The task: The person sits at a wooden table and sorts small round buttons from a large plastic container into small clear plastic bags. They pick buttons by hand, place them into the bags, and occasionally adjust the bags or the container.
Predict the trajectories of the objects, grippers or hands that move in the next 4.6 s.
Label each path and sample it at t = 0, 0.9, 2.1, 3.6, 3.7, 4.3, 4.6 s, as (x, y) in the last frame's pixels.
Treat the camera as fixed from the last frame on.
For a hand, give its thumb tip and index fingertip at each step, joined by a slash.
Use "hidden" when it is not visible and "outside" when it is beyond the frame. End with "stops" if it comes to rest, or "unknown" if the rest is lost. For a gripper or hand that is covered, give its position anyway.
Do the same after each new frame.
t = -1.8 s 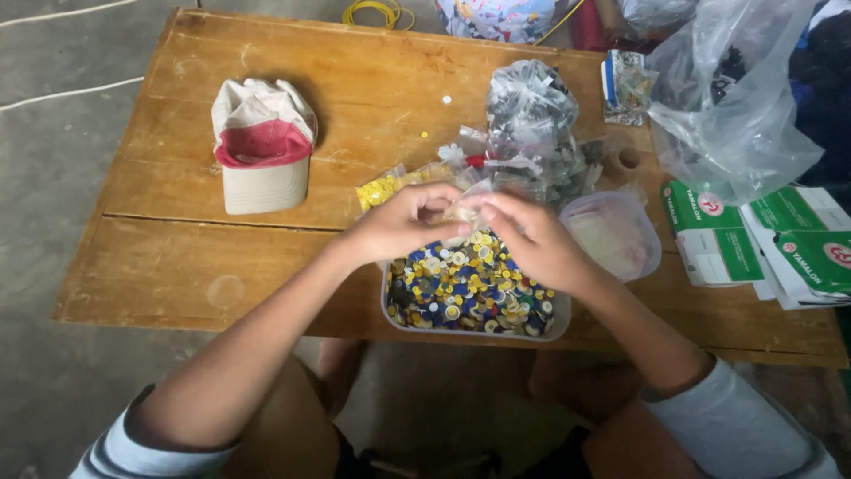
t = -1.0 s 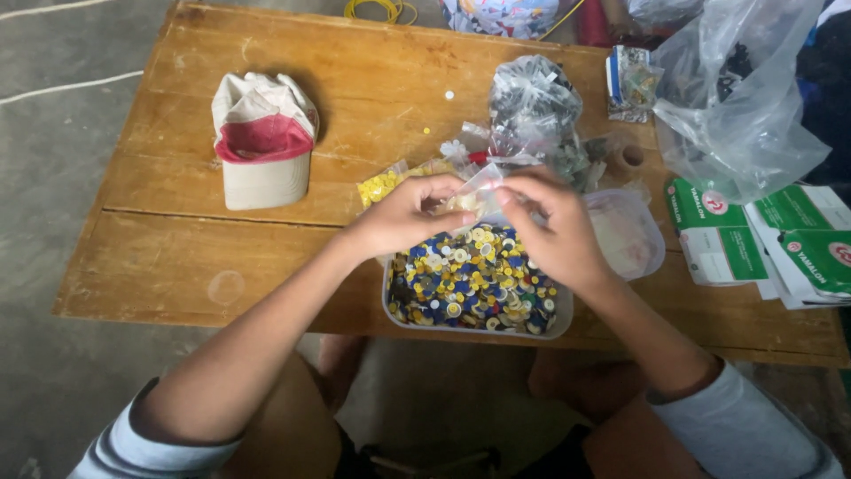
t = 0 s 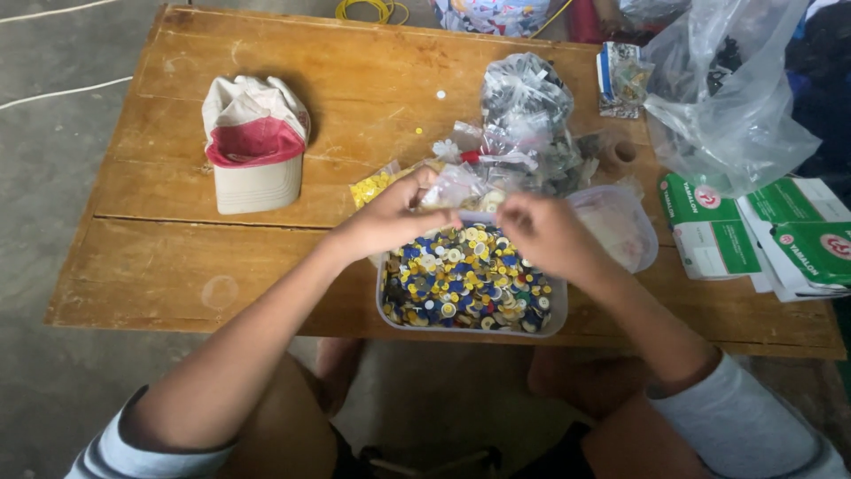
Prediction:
small clear bag of white buttons: (449, 190) (435, 196) (422, 207) (433, 241) stops
left hand: (460, 217)/(454, 201) (442, 222)/(457, 199) (451, 197)/(450, 197) (453, 261)/(444, 241) (458, 253)/(444, 238) (458, 232)/(448, 218) (460, 248)/(444, 234)
right hand: (499, 226)/(498, 227) (478, 311)/(490, 272) (437, 268)/(418, 243) (493, 273)/(500, 273) (476, 267)/(473, 266) (499, 269)/(501, 254) (506, 284)/(497, 278)

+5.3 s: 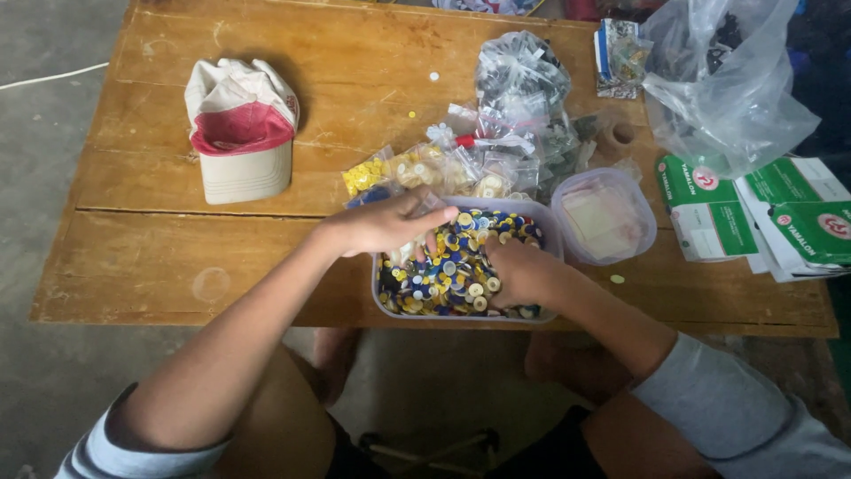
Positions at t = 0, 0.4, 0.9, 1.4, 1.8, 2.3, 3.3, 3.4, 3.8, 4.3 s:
small clear bag of white buttons: (418, 220) (425, 206) (426, 205) (423, 206) (427, 206) (427, 202) (428, 213) (431, 214) stops
left hand: (457, 207)/(443, 215) (459, 207)/(446, 209) (460, 211)/(446, 212) (454, 210)/(440, 204) (451, 204)/(446, 213) (452, 204)/(446, 206) (448, 216)/(443, 215) (458, 220)/(451, 217) (452, 234)/(449, 219) (450, 235)/(450, 223)
right hand: (492, 301)/(488, 240) (480, 304)/(480, 246) (445, 268)/(470, 232) (483, 264)/(487, 229) (472, 312)/(423, 244) (450, 298)/(393, 290) (480, 258)/(473, 240) (480, 259)/(475, 244) (501, 258)/(513, 243) (471, 293)/(469, 278)

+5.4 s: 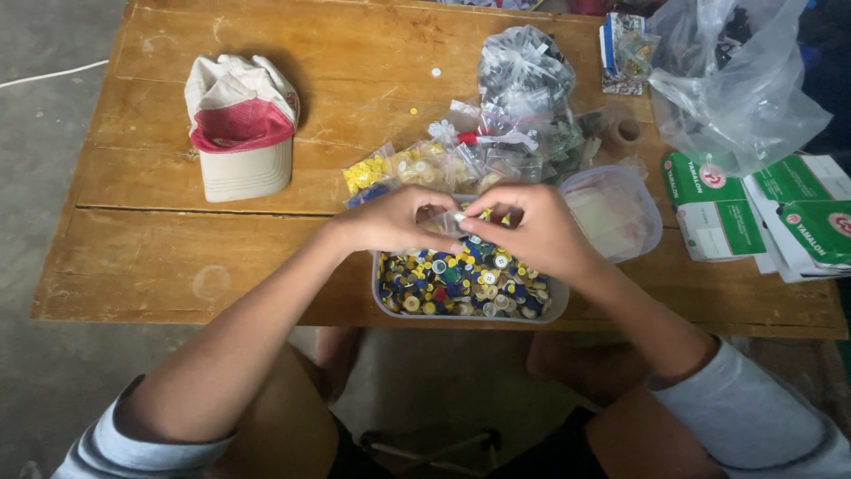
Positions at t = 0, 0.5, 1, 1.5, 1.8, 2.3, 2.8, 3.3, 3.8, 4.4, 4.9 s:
small clear bag of white buttons: (443, 222) (436, 221) (438, 193) (432, 197) (436, 190) (435, 185) (425, 180) (433, 184) (440, 188) (444, 204) (446, 210)
left hand: (464, 246)/(462, 221) (466, 193)/(468, 206) (438, 205)/(450, 194) (444, 172)/(454, 184) (447, 192)/(449, 181) (459, 177)/(444, 167) (452, 167)/(452, 164) (449, 167)/(450, 168) (430, 165)/(446, 165) (458, 166)/(461, 170) (461, 181)/(475, 178)
right hand: (465, 224)/(461, 213) (473, 193)/(464, 193) (485, 257)/(508, 265) (499, 240)/(499, 231) (471, 245)/(466, 235) (444, 249)/(429, 236) (422, 258)/(429, 243) (460, 246)/(456, 236) (453, 237)/(452, 233) (479, 188)/(474, 182) (471, 200)/(461, 199)

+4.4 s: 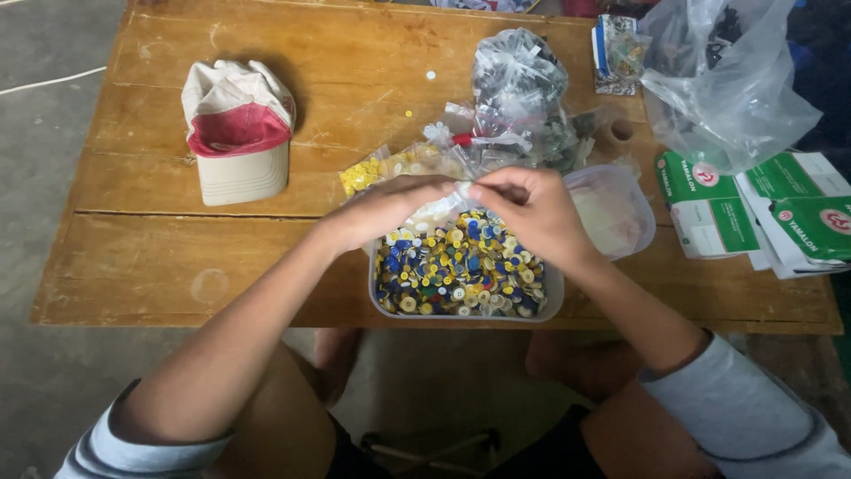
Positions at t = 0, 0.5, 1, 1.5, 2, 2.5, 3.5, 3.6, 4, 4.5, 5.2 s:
small clear bag of white buttons: (440, 206) (442, 211) (435, 185) (439, 182) (430, 181) (430, 179) (443, 172) (444, 170) (439, 168) (437, 168) (418, 161)
left hand: (454, 168)/(457, 172) (457, 183)/(470, 180) (441, 160)/(457, 162) (446, 168)/(454, 153) (448, 180)/(448, 165) (451, 184)/(441, 157) (443, 194)/(449, 174) (441, 193)/(445, 179) (444, 185)/(445, 171) (432, 183)/(436, 172) (433, 155)/(425, 157)
right hand: (475, 189)/(470, 184) (467, 202)/(457, 201) (487, 201)/(474, 199) (483, 232)/(471, 229) (477, 246)/(472, 232) (474, 250)/(467, 232) (466, 254)/(463, 255) (467, 246)/(464, 248) (481, 212)/(471, 210) (478, 233)/(467, 226) (438, 264)/(429, 261)

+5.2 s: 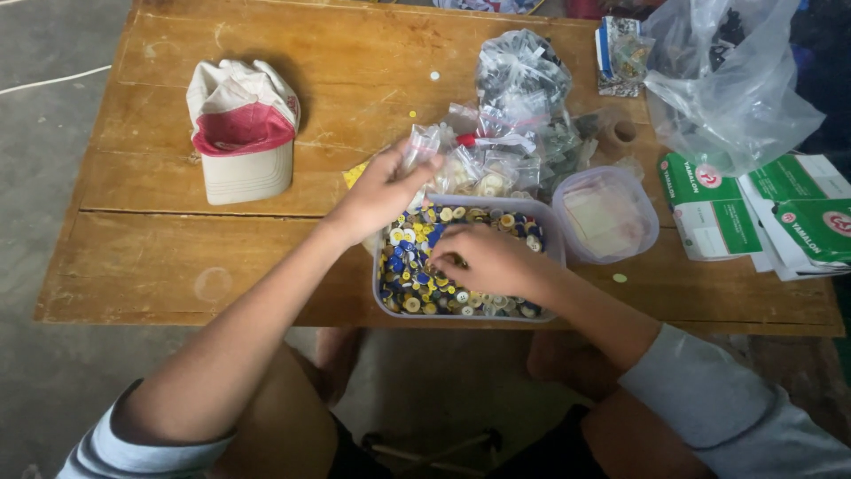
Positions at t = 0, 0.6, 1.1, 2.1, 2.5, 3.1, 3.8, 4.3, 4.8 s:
small clear bag of white buttons: (422, 160) (424, 162) (425, 167) (442, 180) (440, 182) (438, 182) stops
left hand: (437, 154)/(428, 156) (454, 169)/(437, 158) (453, 180)/(438, 156) (458, 186)/(450, 174) (455, 192)/(448, 177) (448, 199)/(439, 184) (449, 170)/(446, 183) (454, 212)/(450, 189) (457, 204)/(447, 174)
right hand: (440, 262)/(431, 259) (409, 265)/(385, 240) (437, 269)/(440, 270) (492, 258)/(482, 243) (476, 234)/(459, 226) (514, 253)/(519, 247) (474, 245)/(469, 235) (450, 280)/(438, 275) (470, 251)/(467, 242)

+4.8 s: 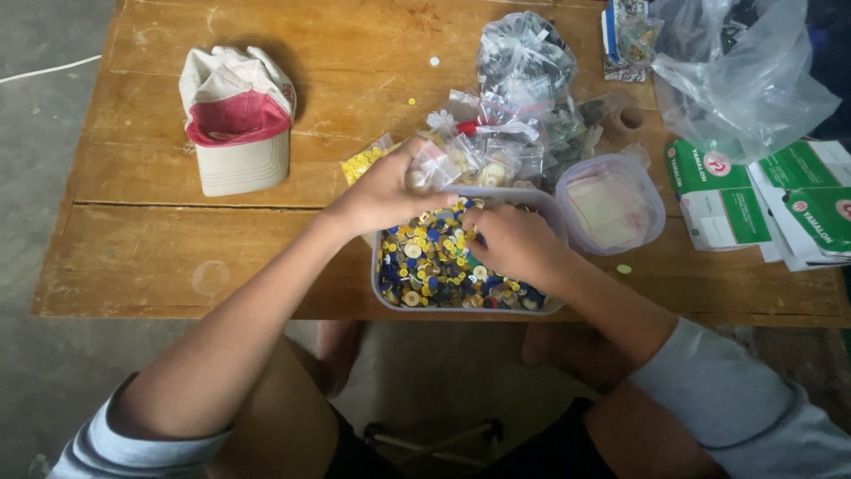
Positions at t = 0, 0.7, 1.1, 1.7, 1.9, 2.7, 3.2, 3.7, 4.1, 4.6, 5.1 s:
small clear bag of white buttons: (431, 170) (427, 161) (425, 160) (422, 166) (425, 166) (424, 169) (424, 183) (435, 184) (454, 178) (462, 179) (439, 172)
left hand: (456, 193)/(446, 163) (442, 163)/(437, 157) (444, 164)/(437, 155) (441, 170)/(427, 156) (444, 170)/(433, 159) (446, 159)/(432, 158) (442, 154)/(448, 167) (437, 147)/(447, 157) (453, 152)/(456, 156) (454, 153)/(455, 159) (429, 138)/(437, 147)
right hand: (470, 241)/(467, 232) (457, 223)/(448, 216) (429, 272)/(398, 241) (470, 251)/(448, 242) (474, 233)/(460, 222) (436, 260)/(424, 241) (449, 243)/(436, 235) (463, 192)/(459, 184) (474, 170)/(469, 168) (490, 161)/(484, 159) (505, 213)/(503, 214)

